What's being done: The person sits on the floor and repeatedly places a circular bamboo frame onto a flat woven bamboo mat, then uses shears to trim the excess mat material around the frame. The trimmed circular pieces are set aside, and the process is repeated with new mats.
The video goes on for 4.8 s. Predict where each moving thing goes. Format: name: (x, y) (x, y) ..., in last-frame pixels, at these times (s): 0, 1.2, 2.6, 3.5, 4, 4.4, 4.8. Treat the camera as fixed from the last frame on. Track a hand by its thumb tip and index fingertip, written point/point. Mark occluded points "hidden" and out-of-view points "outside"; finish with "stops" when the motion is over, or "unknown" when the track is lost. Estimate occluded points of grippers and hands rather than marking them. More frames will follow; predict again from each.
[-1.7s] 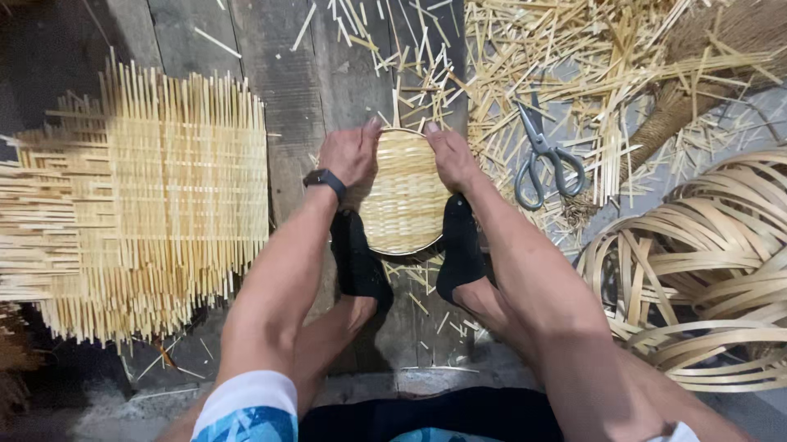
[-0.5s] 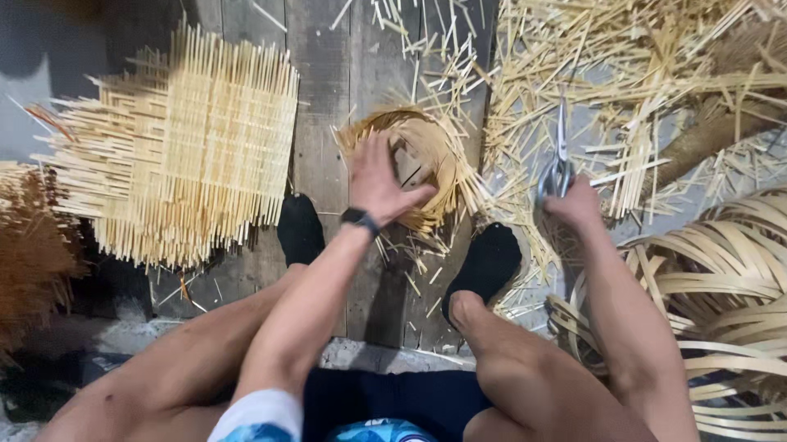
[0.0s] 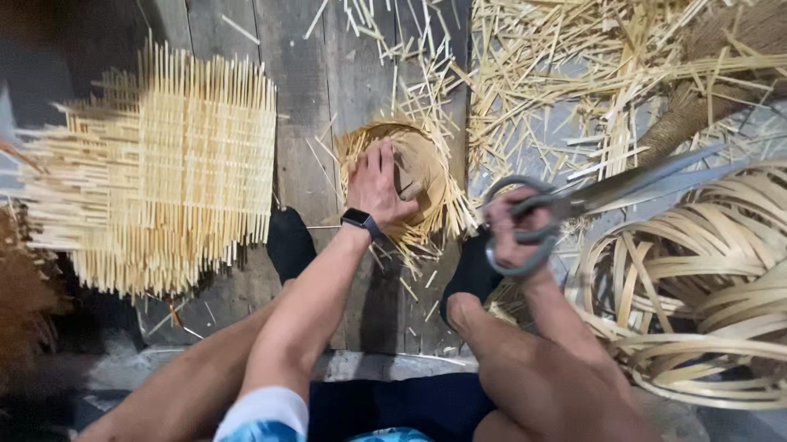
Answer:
round woven bamboo tray: (403, 176) (411, 182) (402, 188) (413, 184) (410, 190) (405, 194) (405, 199)
round wooden mold with block handle: (412, 172) (421, 184) (409, 187) (421, 185) (421, 192) (411, 193) (408, 200)
large metal shears: (566, 206) (494, 165) (490, 167) (469, 158) (472, 158) (464, 155) (460, 159)
left hand: (414, 201)/(386, 134) (430, 213)/(428, 153) (428, 207)/(382, 155) (424, 208)/(397, 147) (413, 222)/(421, 156) (432, 218)/(422, 169) (409, 241)/(432, 195)
right hand: (493, 206)/(505, 197) (503, 177)/(522, 170) (493, 185)/(516, 156) (499, 177)/(518, 153) (499, 168)/(517, 159) (488, 176)/(504, 145) (490, 180)/(501, 155)

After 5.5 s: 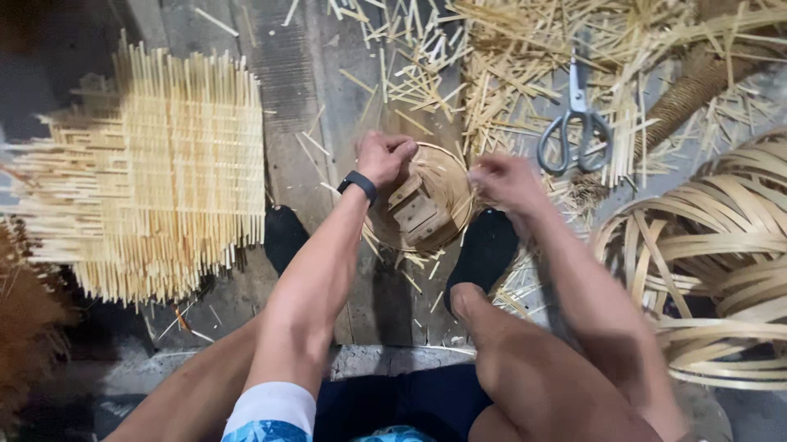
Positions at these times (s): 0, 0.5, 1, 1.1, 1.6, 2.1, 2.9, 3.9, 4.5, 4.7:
round woven bamboo tray: (421, 196) (417, 194) (416, 190) (413, 176) (407, 178) (417, 141) (378, 154) outside hidden hidden
round wooden mold with block handle: (418, 206) (415, 200) (416, 190) (413, 174) (409, 178) (433, 168) (459, 179) (393, 177) (400, 215) hidden
flat woven bamboo mat: (193, 157) (193, 157) (193, 157) (193, 157) (193, 157) (193, 157) (193, 157) (193, 157) (350, 117) (403, 160)
left hand: (412, 148)/(407, 141) (368, 149)/(363, 148) (366, 180)/(367, 179) (371, 195)/(376, 190) (381, 203)/(381, 200) (411, 160)/(400, 136) (326, 135)/(332, 142) (310, 152)/(296, 145) (334, 214)/(347, 192) (381, 249)/(399, 227)
right hand: (482, 175)/(488, 170) (463, 187)/(471, 183) (466, 190)/(467, 191) (467, 196)/(464, 199) (460, 193)/(468, 180) (425, 171)/(423, 155) (508, 191)/(483, 153) (442, 190)/(436, 182) (493, 167)/(481, 163) (474, 177)/(473, 163)

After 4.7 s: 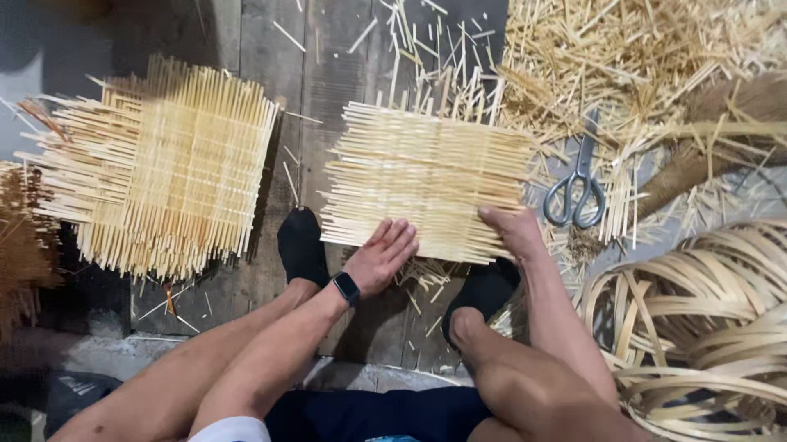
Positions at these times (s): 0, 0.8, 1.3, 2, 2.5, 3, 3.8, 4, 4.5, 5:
flat woven bamboo mat: (428, 182) (424, 181) (417, 175) (431, 187) (436, 170) (436, 170) (436, 170) (436, 170) (436, 170) (449, 158)
thin bamboo ring: hidden hidden hidden hidden (495, 188) (433, 150) (432, 169) (432, 169) (425, 167) (445, 174)
left hand: (395, 257)/(418, 238) (400, 238)/(431, 198) (400, 245)/(424, 199) (437, 220)/(441, 169) (408, 112)/(408, 145) (351, 130)/(358, 134) (376, 168)/(374, 162) (377, 170)/(373, 164) (373, 166)/(368, 158) (420, 140)/(421, 126)
right hand: (487, 206)/(486, 196) (480, 210)/(481, 194) (618, 231)/(626, 223) outside (625, 119)/(590, 169) (506, 155)/(514, 146) (489, 169)/(493, 162) (486, 172)/(490, 167) (485, 166)/(492, 159) (436, 233)/(440, 181)

